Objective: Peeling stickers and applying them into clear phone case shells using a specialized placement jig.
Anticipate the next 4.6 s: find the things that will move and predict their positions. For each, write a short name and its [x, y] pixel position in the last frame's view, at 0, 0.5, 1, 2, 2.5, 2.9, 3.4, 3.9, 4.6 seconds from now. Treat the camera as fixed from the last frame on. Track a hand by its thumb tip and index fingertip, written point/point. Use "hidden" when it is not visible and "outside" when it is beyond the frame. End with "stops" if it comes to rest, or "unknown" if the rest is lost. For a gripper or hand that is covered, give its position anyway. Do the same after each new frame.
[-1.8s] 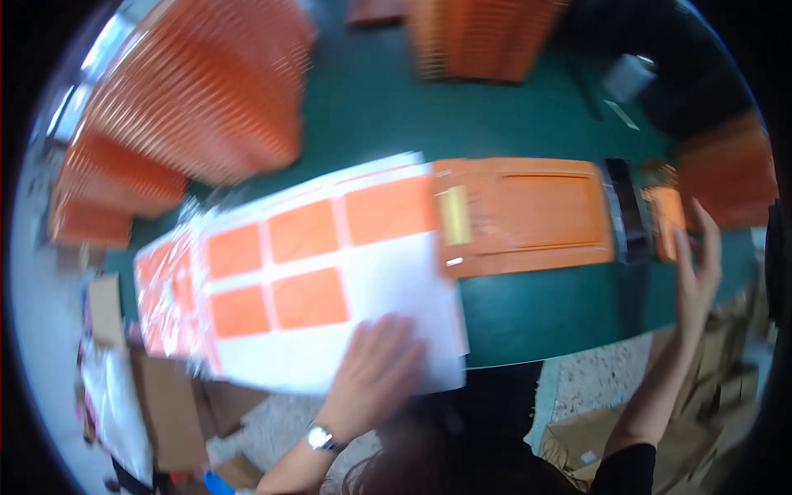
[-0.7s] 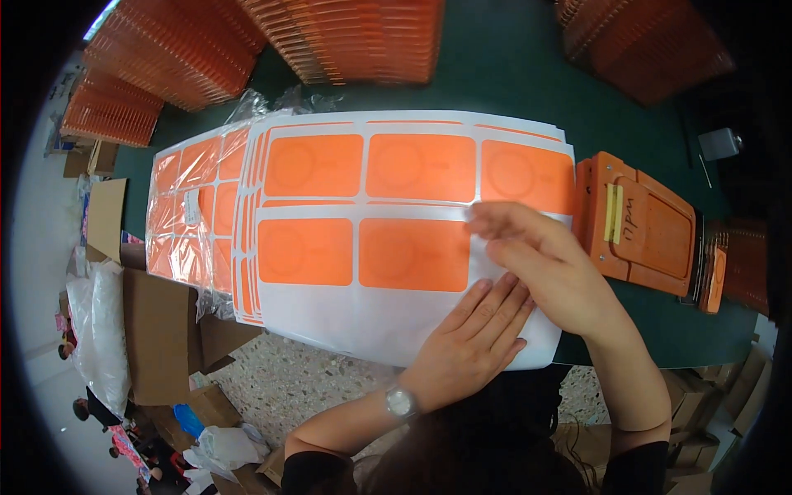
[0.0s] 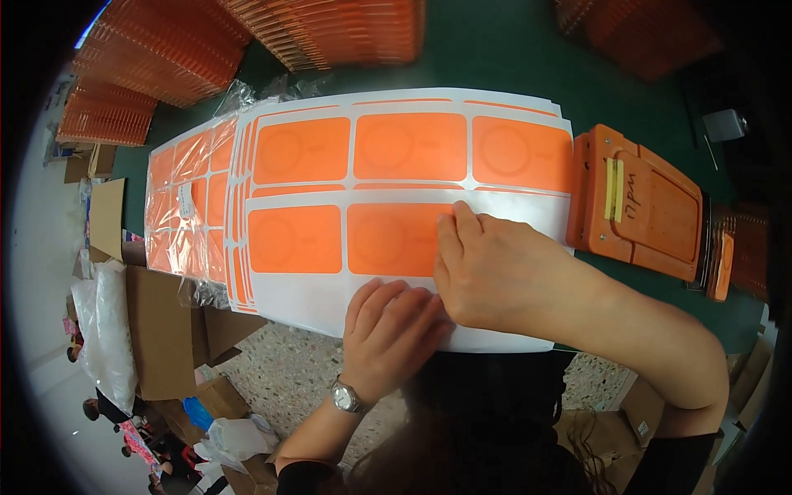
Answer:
orange sticker: [397, 239] [396, 238] [422, 100] [666, 218] [666, 219] [668, 220] [668, 220] [668, 220] hidden
white sticker backing sheet: [390, 275] [390, 274] [403, 267] [450, 274] stops
clear phone case with orange panel: hidden hidden hidden hidden hidden [690, 131] [693, 226] [689, 192] [666, 215]
left hand: [435, 323]/[434, 303] [432, 323]/[434, 298] [412, 314]/[419, 284] unknown
right hand: [477, 273]/[463, 246] [469, 278]/[464, 261] [523, 138]/[532, 135] [697, 209]/[695, 223] [689, 214]/[692, 204] [717, 213]/[707, 195] [702, 206]/[685, 193] [699, 207]/[677, 194] [688, 198]/[670, 204]

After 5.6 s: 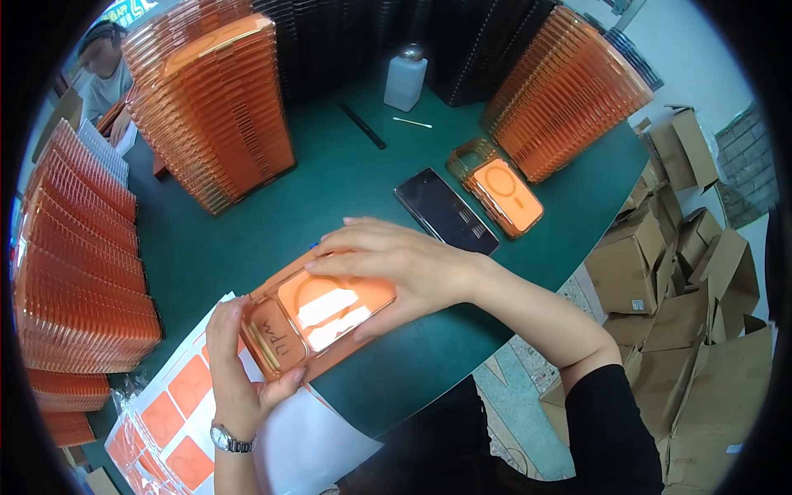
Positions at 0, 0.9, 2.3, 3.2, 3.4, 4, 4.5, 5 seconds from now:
orange sticker: [191, 463] [191, 463] [193, 461] outside [224, 388] [346, 293] [322, 305] [327, 311]
white sticker backing sheet: [285, 445] [285, 445] [266, 446] [322, 484] [314, 493] hidden hidden hidden
clear phone case with orange panel: [319, 312] [524, 202] [508, 189] stops
left hand: [304, 369]/[239, 301] outside outside/[223, 492] outside outside [244, 493]/[243, 487] unknown
right hand: [363, 335]/[314, 265] [612, 233]/[479, 196] [366, 413]/[344, 406] [224, 494]/[222, 494] [176, 383]/[182, 373] [326, 254]/[329, 250] [323, 279]/[315, 268] [351, 290]/[334, 278]

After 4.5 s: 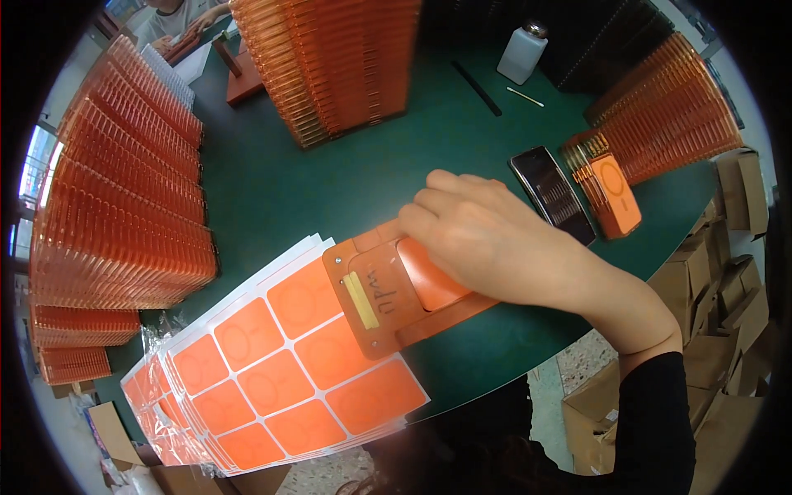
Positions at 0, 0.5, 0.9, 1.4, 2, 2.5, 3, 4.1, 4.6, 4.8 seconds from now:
orange sticker: [433, 272] [447, 281] [477, 253] hidden hidden hidden hidden hidden hidden hidden
orange sticker: [375, 396] [375, 396] [375, 396] [375, 396] [375, 396] [375, 396] [375, 396] [364, 428] [365, 432] [367, 443]
white sticker backing sheet: [275, 382] [275, 382] [275, 382] [275, 382] [275, 382] [275, 382] [275, 382] [286, 388] [286, 398] [289, 397]
clear phone case with orange panel: outside outside outside [427, 259] [430, 262] [435, 260] [593, 138] [618, 194] stops
left hand: outside [240, 14]/outside [178, 20]/[199, 12] [379, 330]/[372, 317] [380, 334]/[326, 261] [383, 342]/[337, 252] [402, 375]/[240, 218] [361, 460]/[358, 445] [322, 392]/[326, 365] [332, 397]/[324, 368]
right hand: [435, 243]/[429, 229] [472, 261]/[462, 246] [541, 191]/[537, 179] [511, 196]/[498, 185] [488, 189]/[490, 204] [507, 278]/[486, 193] [584, 188]/[613, 123] [389, 419]/[371, 405] [377, 409]/[369, 402] [383, 421]/[377, 416]

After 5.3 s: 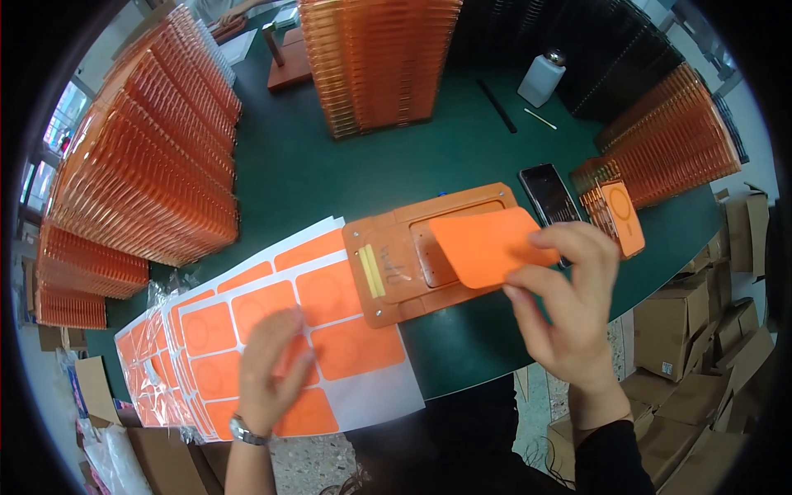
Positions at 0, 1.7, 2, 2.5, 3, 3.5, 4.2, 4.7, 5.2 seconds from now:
orange sticker: [359, 346] [359, 346] [359, 346] [359, 346] [359, 346] [359, 346] [344, 370] [338, 381] [465, 293]
white sticker backing sheet: [285, 359] [285, 359] [285, 359] [285, 359] [285, 359] [285, 359] [283, 375] [278, 383] [276, 377]
clear phone case with orange panel: hidden [458, 241] [452, 246] [447, 249] [440, 252] [623, 200] [628, 217] stops
left hand: [310, 356]/[299, 319] [395, 309]/[386, 255] [379, 300]/[343, 228] [390, 308]/[353, 232] [398, 311]/[357, 206] [349, 333]/[284, 256] [364, 435]/[366, 413] [304, 348]/[314, 315] [311, 343]/[289, 295]
right hand: [521, 290]/[531, 278] [522, 204]/[519, 190] [501, 200]/[498, 199] [502, 272]/[497, 195] [469, 298]/[443, 210] [608, 216]/[640, 198] [378, 377]/[366, 352] [358, 364]/[356, 349] [503, 326]/[507, 318]

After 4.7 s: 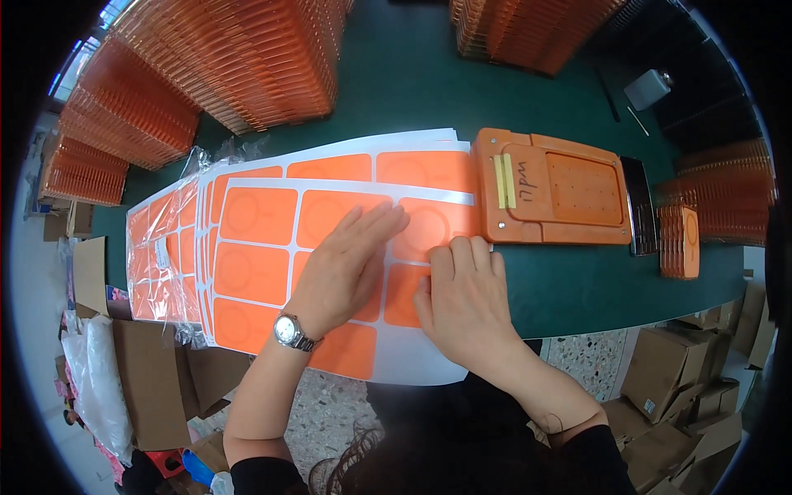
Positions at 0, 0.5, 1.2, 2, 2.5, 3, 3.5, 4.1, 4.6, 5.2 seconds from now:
orange sticker: [406, 297] [636, 211] [603, 171] [598, 172] hidden hidden hidden hidden hidden hidden
orange sticker: [432, 228] [432, 228] [432, 228] [432, 228] [432, 228] [432, 228] [432, 228] [432, 228] [432, 228] [384, 263]
white sticker backing sheet: [337, 285] [347, 273] [361, 258] [361, 258] [361, 258] [361, 258] [361, 258] [361, 258] [346, 265] [305, 305]
clear phone case with orange panel: outside outside outside [581, 34] [557, 188] [551, 193] [558, 194] [687, 217] [690, 236] [690, 236]
left hand: [372, 253]/[401, 216] [387, 247]/[381, 186] outside [446, 37]/[438, 27] [496, 232]/[496, 208] [497, 217]/[457, 141] [491, 231]/[499, 136] [479, 176]/[424, 50] [344, 210]/[352, 165] [332, 264]/[339, 211]
right hand: [431, 283]/[436, 266] [633, 260]/[649, 248] [577, 241]/[586, 227] [584, 214]/[590, 212] [630, 177]/[614, 171] [603, 168]/[593, 175] [588, 236]/[600, 153] [680, 222]/[703, 225] [659, 258]/[666, 235] [398, 245]/[370, 228]

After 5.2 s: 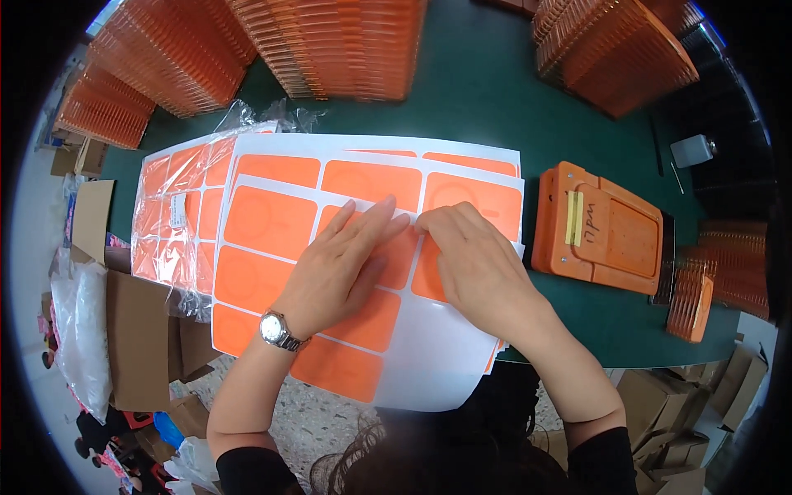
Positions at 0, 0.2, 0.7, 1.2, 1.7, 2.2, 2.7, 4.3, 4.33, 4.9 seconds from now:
orange sticker: [433, 270] [435, 271] [449, 272] [654, 236] [633, 239] [623, 235] [631, 233] hidden hidden [717, 312]
white sticker backing sheet: [350, 303] [353, 304] [357, 299] [441, 283] [469, 274] stops
clear phone case with orange panel: [650, 24] [650, 24] [650, 24] [650, 24] [650, 24] [641, 13] [655, 135] [607, 236] [607, 237] [723, 295]
left hand: [377, 260]/[400, 207] [381, 259]/[403, 210] [385, 276]/[428, 246] [413, 200]/[434, 162] [603, 4]/outside outside [577, 134]/[575, 119] [550, 266]/[600, 178] [550, 265]/[601, 178] [466, 243]/[472, 173]
right hand: [453, 255]/[428, 231] [455, 247]/[434, 230] [471, 252]/[471, 239] [653, 297]/[667, 274] [612, 293]/[627, 268] [605, 277]/[616, 268] [641, 264]/[643, 276] [610, 280]/[638, 207] [607, 277]/[633, 205] [745, 350]/[728, 261]

